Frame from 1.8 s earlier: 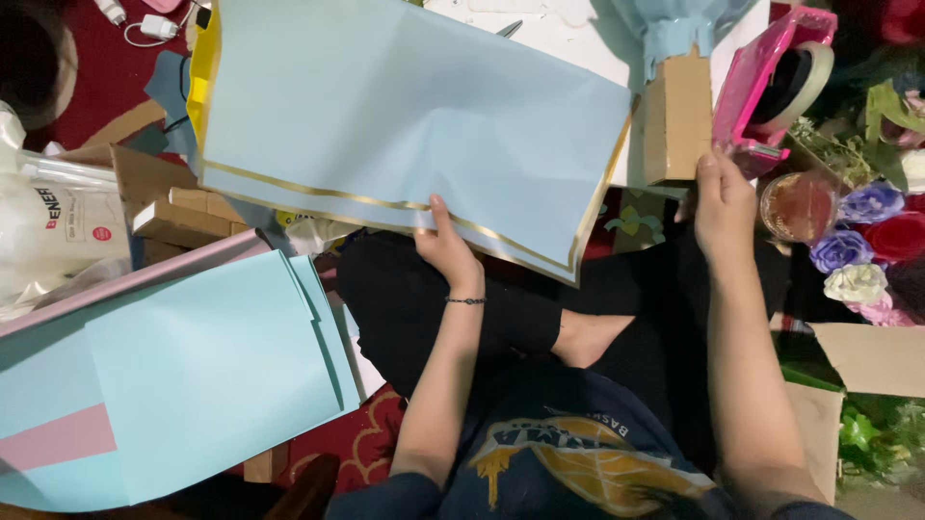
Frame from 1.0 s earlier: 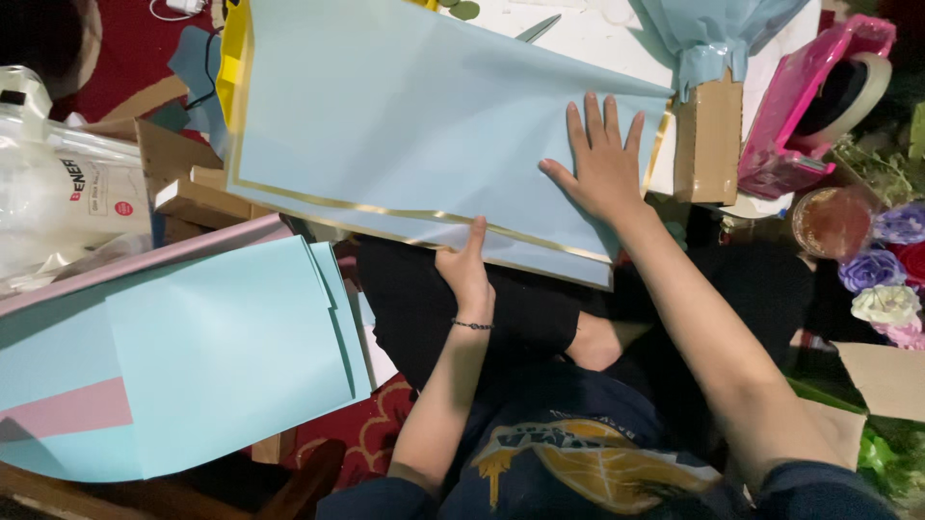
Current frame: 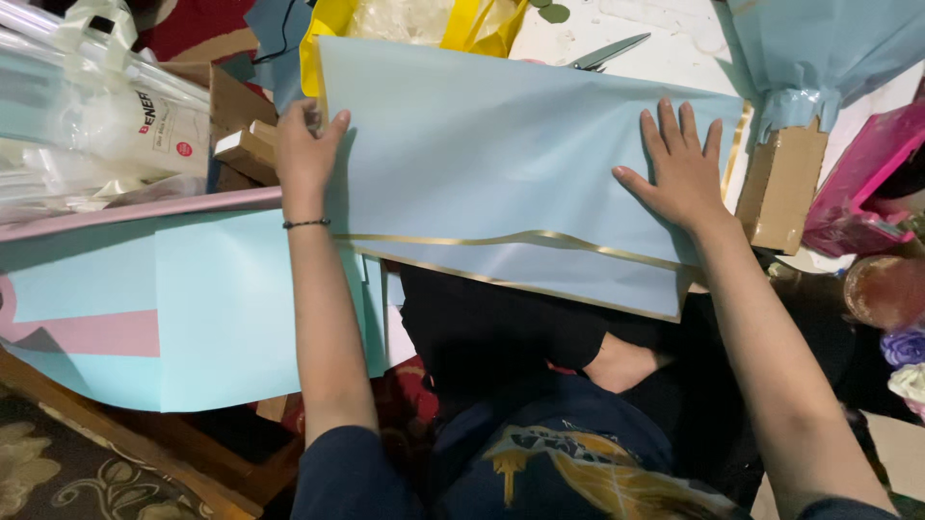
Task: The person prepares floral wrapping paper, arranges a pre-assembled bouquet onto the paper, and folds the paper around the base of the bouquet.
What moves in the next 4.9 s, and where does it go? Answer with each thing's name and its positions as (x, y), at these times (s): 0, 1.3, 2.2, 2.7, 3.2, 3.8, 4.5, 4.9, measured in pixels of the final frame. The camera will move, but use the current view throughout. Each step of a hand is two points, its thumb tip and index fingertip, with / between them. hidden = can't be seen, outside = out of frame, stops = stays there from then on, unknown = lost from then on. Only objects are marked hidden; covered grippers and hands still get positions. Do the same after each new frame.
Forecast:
light blue wrapping paper with gold border: (520, 170) (495, 147) (502, 152) (501, 162) (490, 169) (487, 167) stops
blue-wrapped bouquet with cardboard base: (798, 101) (798, 101) (798, 101) (798, 101) (798, 101) (787, 116) (749, 109) (726, 103)
left hand: (342, 113)/(319, 107) (300, 24)/(298, 42) outside/(299, 24) (362, 16)/outside (644, 198)/(659, 133) (646, 207)/(657, 136) (640, 222)/(656, 136) (647, 218)/(658, 133)
right hand: (617, 169)/(646, 110) (621, 146)/(645, 82) (637, 129)/(662, 76) (639, 131)/(669, 78) (683, 146)/(709, 103) (733, 228)/(809, 196) (710, 232)/(782, 199) (689, 217)/(751, 181)

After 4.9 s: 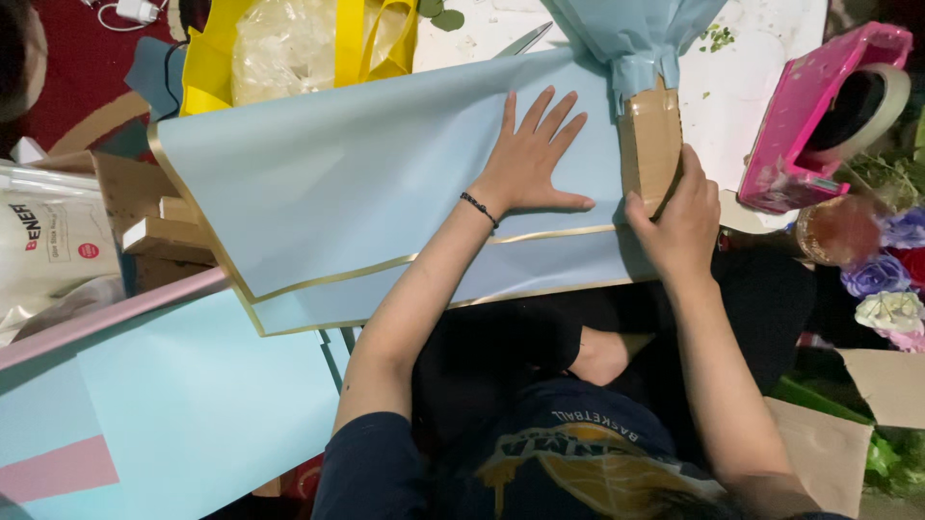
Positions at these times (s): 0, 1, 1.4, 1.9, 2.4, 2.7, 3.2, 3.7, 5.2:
light blue wrapping paper with gold border: (412, 192) (421, 180) (431, 185) (453, 207) (563, 264) (670, 264) (684, 268) (587, 137) (523, 120)
blue-wrapped bouquet with cardboard base: (645, 69) (717, 32) (732, 48) stops
left hand: (593, 206)/(585, 114) (594, 185)/(593, 102) (591, 198)/(591, 115) (461, 270)/(426, 254) (541, 343)/(600, 357) (581, 370)/(567, 337) (658, 350)/(631, 337) unknown
right hand: (635, 197)/(688, 148) (688, 161)/(749, 124) (676, 258)/(683, 248) (651, 262)/(653, 251) (743, 320)/(732, 279) (828, 420)/(846, 328) unknown

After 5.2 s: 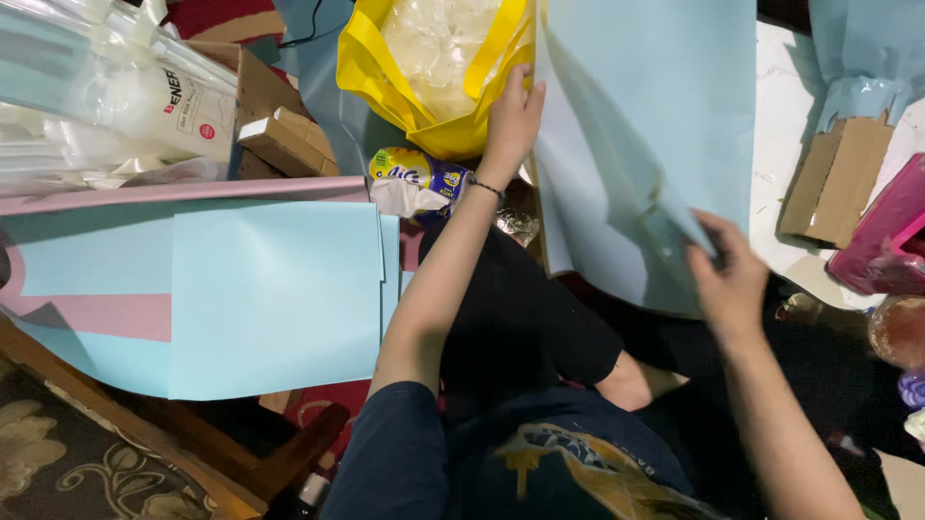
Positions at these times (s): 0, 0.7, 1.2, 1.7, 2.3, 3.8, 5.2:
light blue wrapping paper with gold border: (650, 130) (720, 119) (674, 117) (627, 106) (631, 110) (626, 123) (625, 121)
blue-wrapped bouquet with cardboard base: (860, 101) (860, 101) (860, 101) (860, 101) (860, 101) (876, 107) (778, 112)
left hand: (541, 84)/(533, 73) (496, 33)/outside (614, 88)/(616, 32) (695, 168)/(711, 116) (634, 108)/(653, 68) (624, 184)/(636, 141) (633, 167)/(640, 111)
right hand: (692, 247)/(694, 218) outside (837, 201)/(885, 145) (695, 221)/(722, 157) (636, 205)/(670, 146) (846, 147)/(912, 127) (767, 139)/(793, 70)

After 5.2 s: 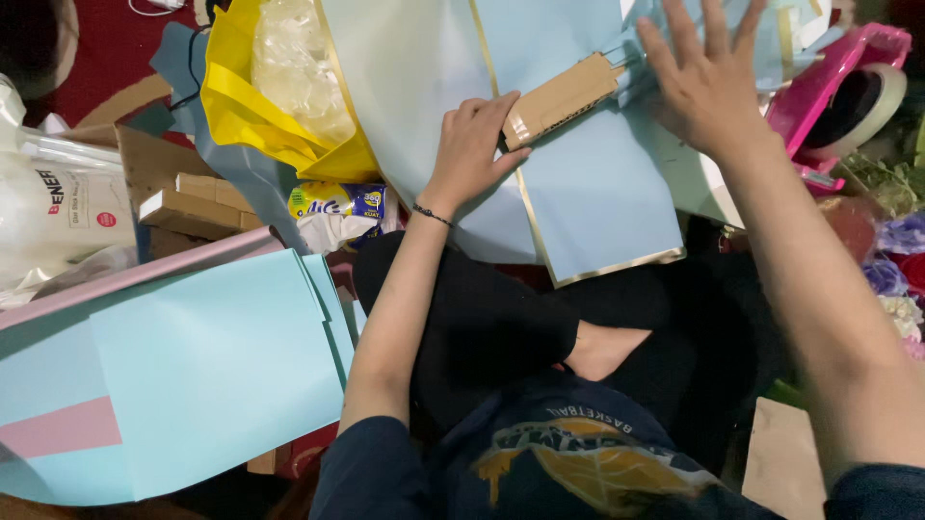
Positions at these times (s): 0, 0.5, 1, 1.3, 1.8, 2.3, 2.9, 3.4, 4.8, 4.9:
blue-wrapped bouquet with cardboard base: (643, 65) (643, 26) (639, 30) (649, 20) (652, 24) (645, 26) (640, 24) (654, 28) stops
left hand: (530, 150)/(518, 95) (523, 134)/(485, 74) (528, 124)/(490, 58) (518, 116)/(500, 53) (515, 121)/(496, 63) (507, 133)/(480, 55) (488, 173)/(477, 151) (533, 177)/(525, 156) (447, 151)/(452, 140) (448, 148)/(452, 137)
right hand: (650, 90)/(645, 21) (618, 78)/(604, 26) (641, 79)/(604, 13) (660, 74)/outside (652, 68)/(626, 10) (646, 67)/(625, 14) stops

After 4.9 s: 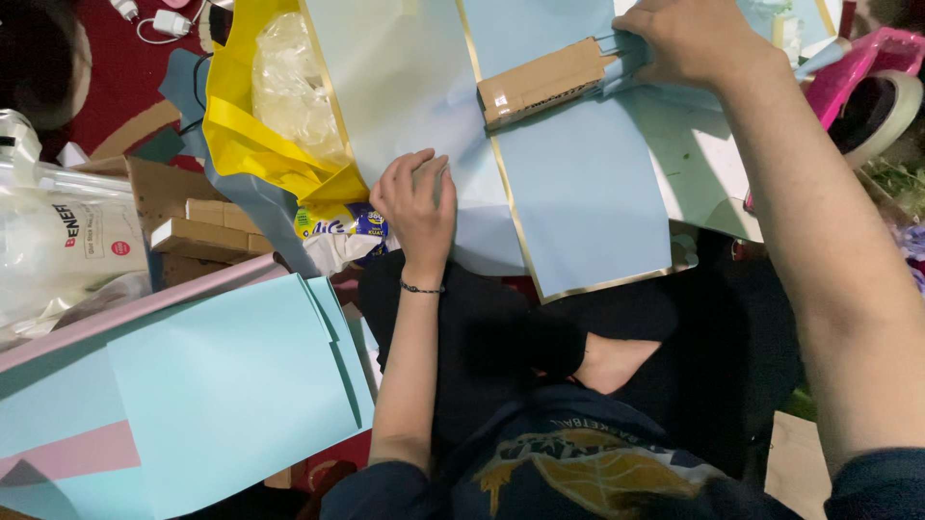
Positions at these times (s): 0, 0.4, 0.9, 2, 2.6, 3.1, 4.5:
blue-wrapped bouquet with cardboard base: (636, 58) (636, 58) (631, 54) (633, 53) (646, 50) (646, 13) (746, 47)
left hand: (442, 171)/(445, 161) (481, 170)/(457, 136) (497, 138)/(475, 103) (469, 116)/(475, 104) (525, 165)/(520, 146) (528, 172)/(518, 154) (525, 168)/(516, 143)
right hand: (643, 75)/(623, 27) (640, 74)/(620, 23) (641, 73)/(621, 21) (640, 74)/(623, 21) (652, 66)/(616, 12) (737, 31)/(662, 3) (640, 242)/(638, 244)

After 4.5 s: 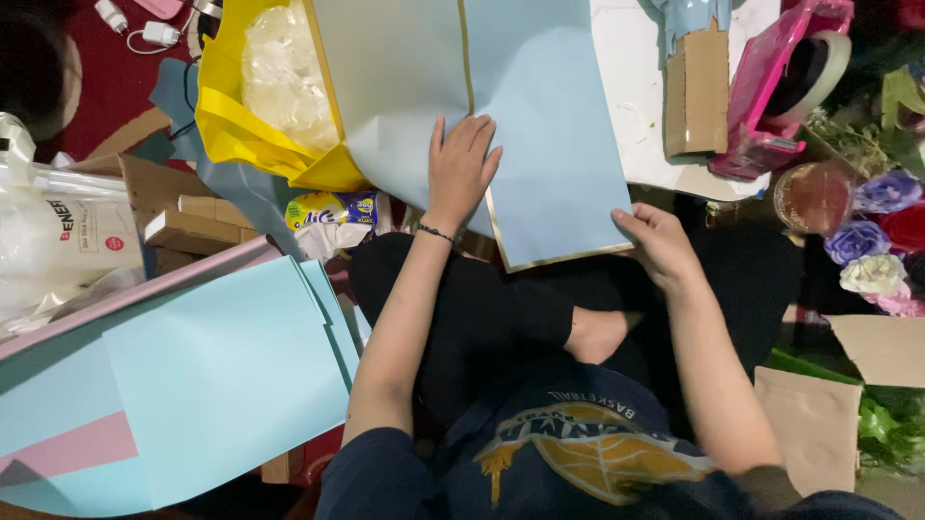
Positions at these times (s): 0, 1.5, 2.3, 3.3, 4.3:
light blue wrapping paper with gold border: (470, 108) (504, 87) (504, 96) (500, 112) (506, 97)
blue-wrapped bouquet with cardboard base: (697, 40) (697, 40) outside (588, 44) (583, 33)
left hand: (503, 145)/(493, 122) (523, 132)/(518, 106) (524, 133)/(521, 107) (526, 171)/(522, 140) (558, 163)/(539, 118)
right hand: (615, 210)/(614, 214) outside (665, 73)/(716, 17) (564, 125)/(603, 41) (637, 73)/(641, 76)

